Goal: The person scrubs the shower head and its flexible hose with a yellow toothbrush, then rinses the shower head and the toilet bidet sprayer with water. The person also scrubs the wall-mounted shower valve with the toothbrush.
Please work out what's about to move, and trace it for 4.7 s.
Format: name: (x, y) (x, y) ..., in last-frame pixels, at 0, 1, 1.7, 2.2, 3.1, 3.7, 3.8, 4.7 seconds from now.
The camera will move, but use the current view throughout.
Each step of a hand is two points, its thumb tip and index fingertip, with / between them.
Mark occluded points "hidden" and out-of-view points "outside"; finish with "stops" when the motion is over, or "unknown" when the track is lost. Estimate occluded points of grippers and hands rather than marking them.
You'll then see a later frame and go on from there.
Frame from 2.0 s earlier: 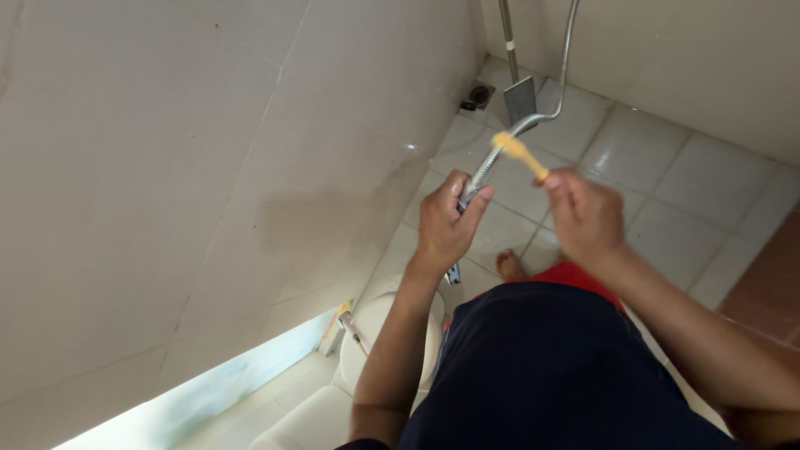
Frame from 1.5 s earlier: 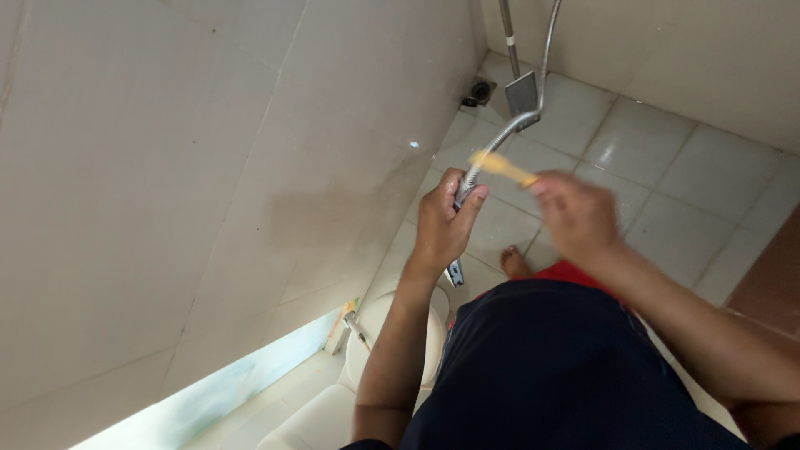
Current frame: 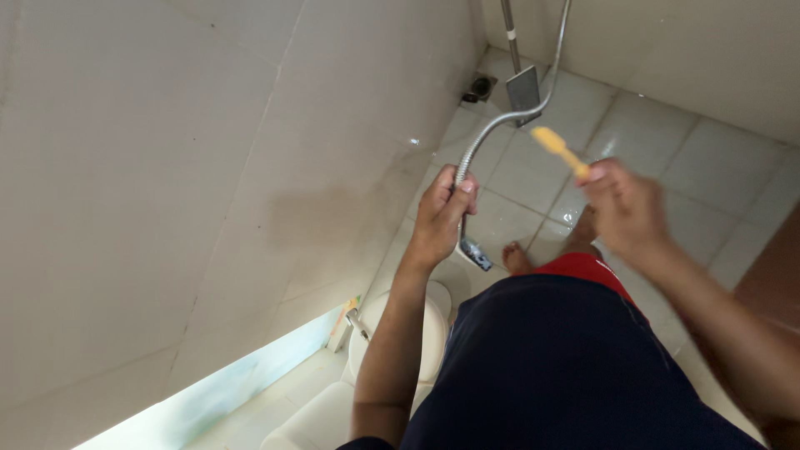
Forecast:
yellow toothbrush: (566, 155) (516, 156) (510, 172) (500, 185) (512, 161) (511, 171) (498, 166) (491, 190)
flexible metal shower hose with chrome head: (488, 129) (505, 130) (501, 137) (497, 134) (498, 134) (490, 131) (488, 129) (497, 138)
left hand: (470, 178)/(473, 191) (479, 190)/(492, 192) (468, 199)/(482, 197) (462, 190)/(477, 192) (463, 185)/(471, 199) (458, 178)/(465, 193) (467, 182)/(469, 200) (452, 177)/(475, 197)
right hand: (590, 173)/(576, 183) (540, 177)/(532, 189) (535, 181)/(529, 189) (535, 192)/(531, 187) (539, 174)/(535, 165) (529, 180)/(527, 164) (524, 180)/(521, 165) (528, 204)/(518, 205)

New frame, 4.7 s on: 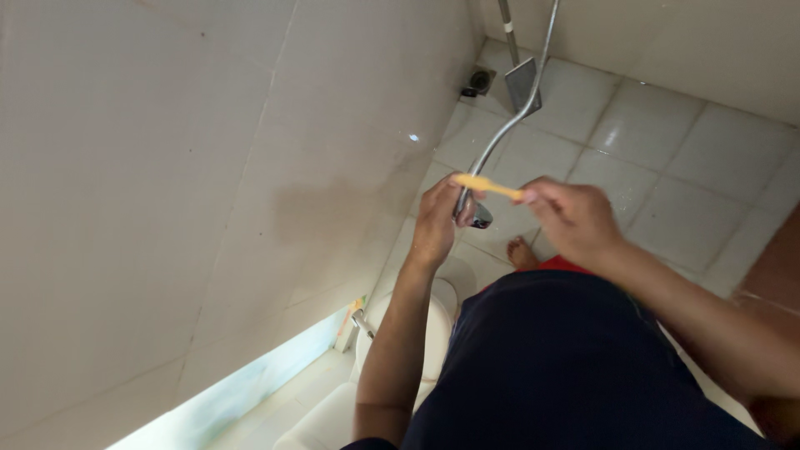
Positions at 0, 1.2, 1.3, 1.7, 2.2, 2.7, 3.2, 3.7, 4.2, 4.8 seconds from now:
yellow toothbrush: (494, 188) (496, 193) (499, 187) (508, 194) (557, 194) (582, 190) (564, 197) (499, 215) (456, 232) (447, 237)
flexible metal shower hose with chrome head: (499, 135) (496, 141) (502, 144) (514, 147) (559, 138) (567, 129) (559, 138) (491, 168) (445, 185) (434, 192)
left hand: (453, 177)/(478, 196) (462, 201)/(481, 210) (459, 194)/(482, 214) (480, 205)/(504, 214) (517, 205)/(538, 219) (524, 196)/(552, 220) (526, 211)/(548, 216) (463, 235)/(489, 229) (419, 246)/(437, 255) (405, 253)/(425, 257)
right hand: (532, 201)/(522, 202) (526, 204)/(519, 209) (528, 197)/(521, 208) (544, 203)/(536, 213) (587, 199)/(577, 208) (608, 191)/(598, 202) (600, 199)/(590, 199) (534, 219)/(529, 227) (486, 233)/(487, 240) (470, 240)/(472, 244)

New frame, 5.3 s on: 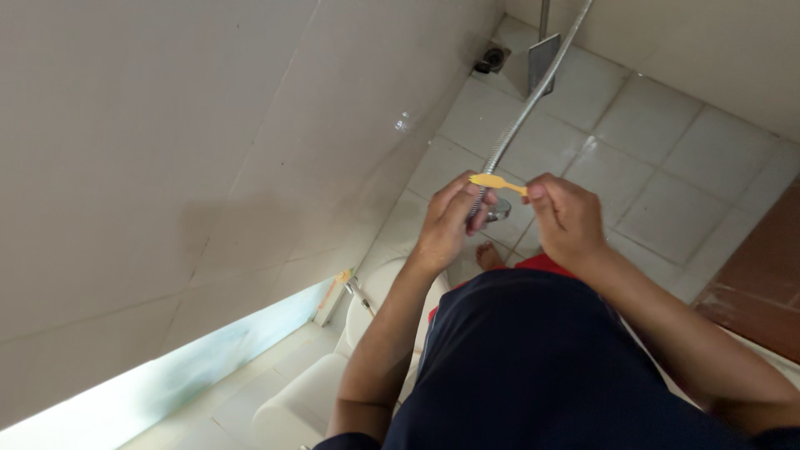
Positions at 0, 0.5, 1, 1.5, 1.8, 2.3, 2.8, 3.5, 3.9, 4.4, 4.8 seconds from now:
yellow toothbrush: (504, 184) (494, 187) (529, 178) (517, 186) (514, 185) (517, 182) (511, 184) (523, 182) (531, 176) (527, 178) (536, 171)
flexible metal shower hose with chrome head: (516, 125) (521, 123) (508, 119) (518, 122) (523, 121) (539, 132) (520, 123) (531, 123) (533, 123) (533, 119) (528, 118)
left hand: (473, 185)/(489, 201) (475, 189)/(492, 206) (469, 176)/(479, 201) (468, 171)/(475, 195) (485, 176)/(484, 195) (486, 182)/(483, 203) (483, 178)/(485, 192) (489, 183)/(505, 187) (496, 184)/(521, 180) (487, 185)/(512, 184) (486, 185)/(514, 177)
right hand: (536, 187)/(531, 198) (532, 189)/(528, 197) (545, 193)/(552, 187) (548, 193)/(543, 200) (542, 190)/(536, 191) (549, 190)/(544, 192) (545, 198)/(544, 198) (554, 197)/(549, 185) (560, 193)/(554, 184) (557, 193)/(552, 187) (564, 188)/(558, 177)

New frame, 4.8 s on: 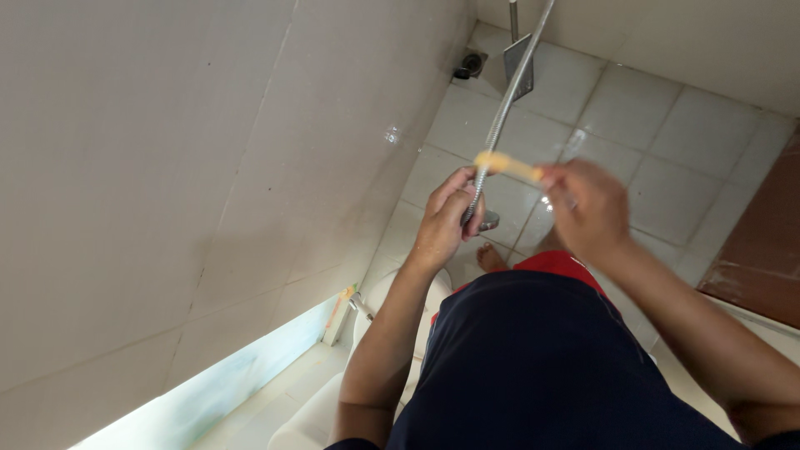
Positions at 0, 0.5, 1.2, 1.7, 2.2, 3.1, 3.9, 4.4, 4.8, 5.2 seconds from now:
yellow toothbrush: (515, 169) (513, 158) (494, 183) (519, 181) (508, 179) (594, 102) (624, 83) (636, 64) (634, 61) (629, 54)
flexible metal shower hose with chrome head: (500, 119) (503, 118) (508, 122) (492, 123) (508, 119) (565, 67) (605, 14) (611, 4) (617, 8) (612, 3)
left hand: (469, 188)/(495, 176) (473, 184)/(496, 190) (474, 188)/(499, 183) (459, 185)/(482, 178) (475, 178)/(484, 198) (541, 142)/(564, 133) (603, 97)/(611, 68) (614, 86)/(617, 78) stops
right hand: (544, 182)/(537, 172) (542, 176)/(535, 170) (527, 197)/(523, 187) (547, 189)/(540, 183) (545, 187)/(536, 185) (637, 114)/(620, 101) (668, 73)/(653, 66) (680, 56)/(666, 47) (683, 46)/(668, 37) (677, 54)/(663, 44)

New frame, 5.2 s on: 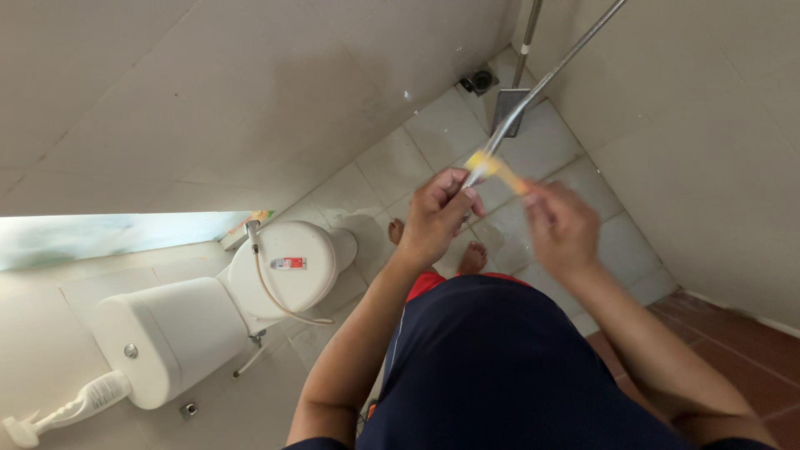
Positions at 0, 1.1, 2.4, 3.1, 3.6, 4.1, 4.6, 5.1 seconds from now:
yellow toothbrush: (502, 172) (488, 178) (500, 176) (488, 175) (522, 164) (512, 155) (512, 175) (496, 174)
flexible metal shower hose with chrome head: (506, 125) (501, 114) (503, 108) (520, 117) (504, 111) (521, 114) (507, 117) (510, 116)
left hand: (469, 190)/(479, 182) (461, 182)/(466, 193) (459, 169)/(480, 182) (467, 173)/(489, 186) (465, 169)/(475, 184) (466, 169)/(471, 193) (457, 174)/(479, 172) (461, 178)/(494, 164)
right hand: (531, 196)/(527, 182) (522, 193)/(514, 189) (520, 190)/(519, 178) (520, 194)/(518, 182) (542, 187)/(537, 181) (536, 177)/(518, 183) (542, 195)/(540, 183) (525, 192)/(524, 182)

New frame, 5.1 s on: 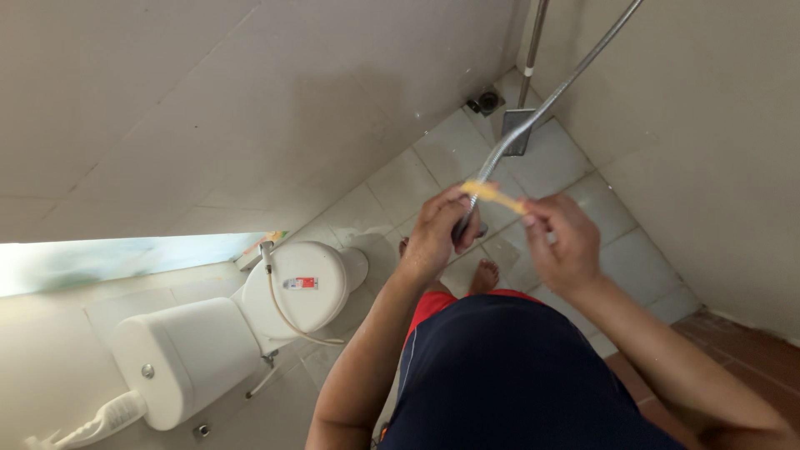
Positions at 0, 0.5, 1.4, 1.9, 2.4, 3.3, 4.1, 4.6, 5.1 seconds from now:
yellow toothbrush: (498, 196) (491, 198) (499, 194) (490, 195) (487, 191) (466, 142) (501, 88) (542, 68) (544, 71)
flexible metal shower hose with chrome head: (508, 140) (503, 138) (498, 133) (498, 134) (503, 139) (472, 86) (505, 50) (546, 37) (534, 24)
left hand: (462, 201)/(494, 186) (462, 197)/(486, 193) (452, 192)/(473, 196) (454, 191)/(471, 198) (460, 190)/(467, 209) (429, 139)/(456, 152) (460, 108)/(480, 107) (498, 92)/(517, 89) (497, 80)/(513, 78)
right hand: (526, 213)/(525, 203) (524, 210)/(519, 197) (527, 206)/(523, 195) (524, 214)/(520, 201) (523, 208)/(510, 208) (490, 163)/(485, 149) (534, 108)/(523, 94) (575, 89)/(564, 77) (575, 81)/(564, 68)

